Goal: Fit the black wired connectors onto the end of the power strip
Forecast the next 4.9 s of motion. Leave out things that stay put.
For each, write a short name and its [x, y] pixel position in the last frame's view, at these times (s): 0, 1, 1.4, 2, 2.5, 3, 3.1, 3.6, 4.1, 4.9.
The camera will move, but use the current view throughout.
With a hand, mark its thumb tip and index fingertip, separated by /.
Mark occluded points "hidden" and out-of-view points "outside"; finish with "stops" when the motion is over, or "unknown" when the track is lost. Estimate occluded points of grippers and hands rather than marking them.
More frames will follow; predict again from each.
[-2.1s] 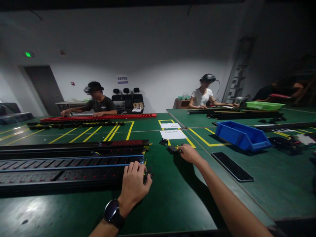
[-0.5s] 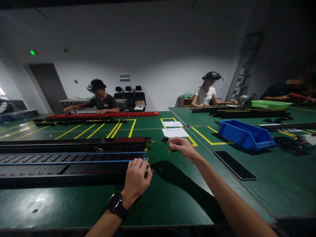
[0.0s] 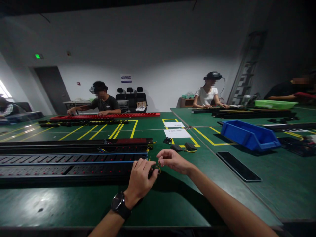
black connector block: [176, 148] hidden hidden hidden hidden hidden hidden hidden [172, 148] [162, 153]
short yellow-green wire: [157, 166] [149, 157] [149, 157] [149, 158] [151, 156] [151, 157] stops
left hand: [156, 169]/[156, 166] [148, 153]/[149, 153] [148, 156]/[148, 156] [148, 156]/[148, 156] [150, 158]/[149, 157] [151, 156]/[148, 156] stops
right hand: [161, 163]/[158, 158] [168, 148]/[169, 148] [168, 149]/[168, 148] [167, 151]/[166, 149] [167, 151]/[166, 150] [167, 151]/[166, 149] [166, 152]/[165, 151] [172, 152]/[171, 152] [175, 149]/[174, 148] [165, 154]/[163, 153]

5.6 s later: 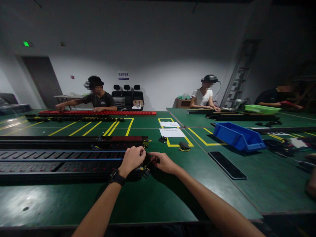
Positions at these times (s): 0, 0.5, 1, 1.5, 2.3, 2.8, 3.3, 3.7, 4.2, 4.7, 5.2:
short yellow-green wire: [184, 150] [184, 150] [184, 150] [184, 150] [184, 150] [184, 150] [183, 150] [182, 150] [183, 150] [184, 150] [171, 146]
right hand: [155, 163]/[146, 156] [156, 165]/[145, 155] [154, 160]/[149, 153] [157, 153]/[157, 149] [157, 154]/[156, 150] [157, 154]/[155, 151] [176, 147]/[173, 147] [188, 148]/[185, 148] [189, 149]/[185, 148] [187, 148]/[189, 149] [168, 148]/[169, 150]

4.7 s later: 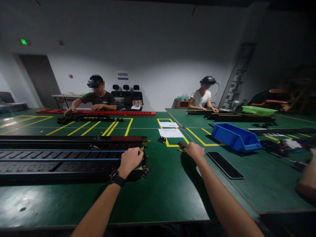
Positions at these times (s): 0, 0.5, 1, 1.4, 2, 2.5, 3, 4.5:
short yellow-green wire: [183, 150] [170, 147] [150, 153] [144, 146] [144, 148] [144, 149] [142, 151] hidden
left hand: [140, 152]/[139, 157] [140, 148]/[140, 154] [150, 154]/[151, 155] [144, 143]/[144, 144] [142, 144]/[140, 146] [140, 144]/[140, 146] [140, 146]/[140, 147] [142, 146]/[146, 147]
right hand: [186, 149]/[187, 149] [167, 148]/[168, 150] [152, 154]/[152, 155] [157, 148]/[155, 150] [158, 151]/[156, 152] [155, 154]/[152, 152] [151, 153]/[144, 148] [183, 141]/[183, 142]

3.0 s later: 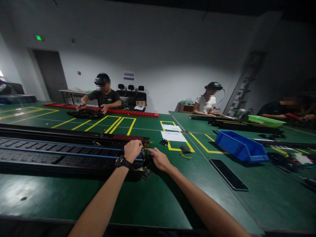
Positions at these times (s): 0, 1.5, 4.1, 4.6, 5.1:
black connector block: [185, 149] [183, 149] [150, 151] [149, 153] [147, 154]
right hand: [152, 154]/[145, 149] [186, 145]/[185, 146] [154, 157]/[148, 146] [154, 156]/[149, 152] [149, 160]/[148, 157]

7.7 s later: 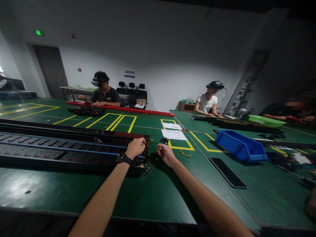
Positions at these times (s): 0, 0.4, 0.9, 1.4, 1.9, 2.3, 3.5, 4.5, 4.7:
black connector block: [164, 140] [164, 140] [164, 140] [164, 140] hidden hidden [163, 139] [154, 141] [154, 141]
short yellow-green wire: [186, 155] [186, 155] [177, 149] [169, 144] [150, 139] [151, 141] [155, 145] stops
right hand: [158, 145]/[158, 147] [165, 147]/[165, 149] [181, 151]/[181, 150] [169, 149]/[167, 147] [153, 142]/[153, 137] [155, 141]/[155, 138] [166, 141]/[166, 139] [154, 142]/[154, 139] [153, 142]/[153, 140]

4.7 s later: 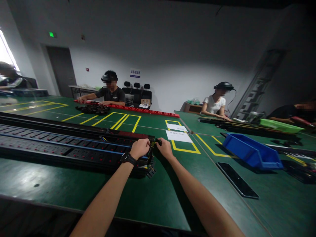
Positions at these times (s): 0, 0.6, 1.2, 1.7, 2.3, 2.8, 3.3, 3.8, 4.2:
left hand: [147, 145]/[149, 146] [147, 146]/[150, 146] [146, 145]/[150, 146] [146, 146]/[150, 146] [143, 144]/[148, 145] [141, 153]/[142, 155] [140, 158]/[139, 164] [141, 158]/[140, 164] [145, 162]/[144, 164]
right hand: [157, 142]/[157, 141] [157, 144]/[157, 142] [158, 142]/[158, 142] [168, 139]/[166, 141] [172, 147]/[171, 147] [169, 148]/[167, 147] [167, 151]/[164, 151] [165, 152]/[162, 153] [165, 154]/[161, 155]

